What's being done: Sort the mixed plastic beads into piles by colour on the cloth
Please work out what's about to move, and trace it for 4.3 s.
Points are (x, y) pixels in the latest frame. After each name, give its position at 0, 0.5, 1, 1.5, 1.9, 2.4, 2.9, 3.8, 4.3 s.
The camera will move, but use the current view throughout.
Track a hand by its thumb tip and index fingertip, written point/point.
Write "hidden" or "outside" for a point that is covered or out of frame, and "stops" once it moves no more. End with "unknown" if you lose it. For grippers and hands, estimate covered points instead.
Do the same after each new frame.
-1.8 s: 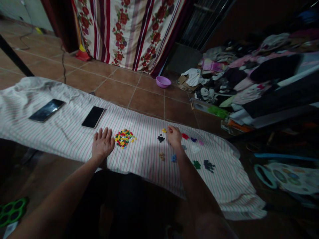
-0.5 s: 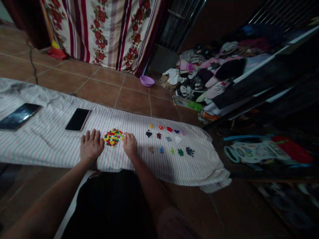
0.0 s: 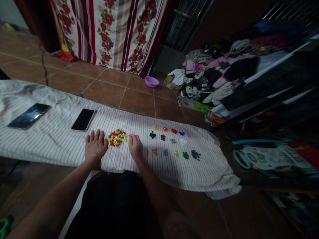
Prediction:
yellow bead: (128, 136) (138, 131) (152, 127) (154, 126) (156, 126) (156, 127) hidden hidden hidden
left hand: (106, 140)/(102, 132) (106, 140)/(102, 132) (106, 140)/(102, 132) (106, 140)/(103, 132) (106, 140)/(103, 132) (106, 140)/(103, 132) (105, 139)/(103, 132) (105, 141)/(104, 133) (115, 150)/(112, 136)
right hand: (131, 137)/(128, 137) (139, 132)/(136, 130) (152, 129)/(149, 127) (156, 128)/(153, 126) (158, 127)/(156, 125) (158, 128)/(155, 125) (139, 127)/(136, 124) (112, 148)/(111, 138) (120, 144)/(123, 135)

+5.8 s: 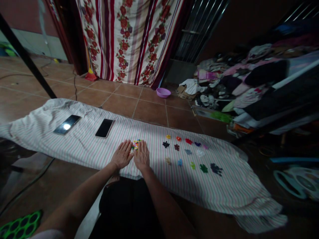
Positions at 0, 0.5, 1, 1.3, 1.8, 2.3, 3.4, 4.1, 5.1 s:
pile of mixed-colour beads: (136, 144) (132, 143) (129, 148) (131, 146) (135, 143) (137, 144) (131, 147) stops
left hand: (132, 154)/(132, 144) (131, 151)/(131, 142) (131, 152)/(129, 141) (130, 152)/(129, 142) (129, 151)/(132, 143) (135, 148)/(137, 145) (122, 146)/(123, 142) (126, 152)/(125, 143) (125, 152)/(124, 144)
right hand: (135, 149)/(139, 142) (132, 143)/(133, 136) (129, 145)/(129, 139) (130, 151)/(129, 142) (131, 162)/(130, 151) (131, 164)/(130, 157) (134, 160)/(132, 151) (139, 149)/(137, 143) (132, 148)/(132, 147)

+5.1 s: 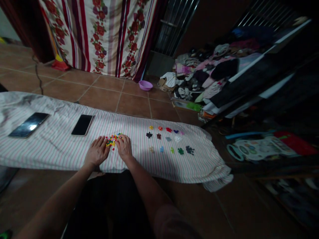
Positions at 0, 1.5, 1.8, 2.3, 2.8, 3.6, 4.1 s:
white bead: hidden (175, 143) (183, 140) hidden hidden hidden hidden
right hand: (116, 142)/(116, 141) (177, 145)/(175, 142) (185, 142)/(183, 140) unknown

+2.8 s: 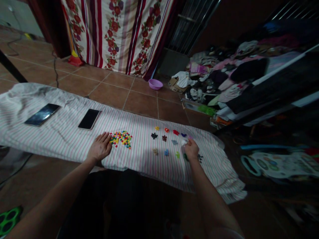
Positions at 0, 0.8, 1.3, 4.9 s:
right hand: (189, 142)/(187, 139) (118, 144)/(114, 140) (116, 144)/(113, 137) (193, 165)/(190, 162)

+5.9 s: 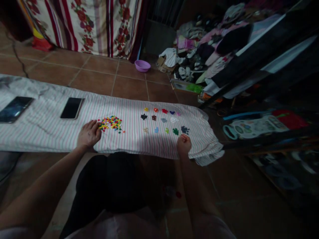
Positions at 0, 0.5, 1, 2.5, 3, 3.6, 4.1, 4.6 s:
right hand: (181, 138)/(181, 135) (137, 131)/(135, 130) (123, 130)/(122, 128) (124, 127)/(123, 126) (127, 127)/(125, 125) (127, 127)/(125, 126) (120, 132)/(120, 132) (116, 130)/(115, 129)

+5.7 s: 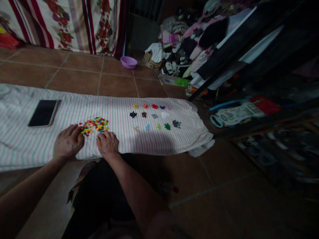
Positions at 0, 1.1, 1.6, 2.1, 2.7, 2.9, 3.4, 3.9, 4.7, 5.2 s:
green bead: hidden (121, 136) (149, 133) (170, 131) (169, 129) hidden hidden hidden hidden hidden
right hand: (97, 139)/(98, 138) (120, 138)/(119, 135) unknown

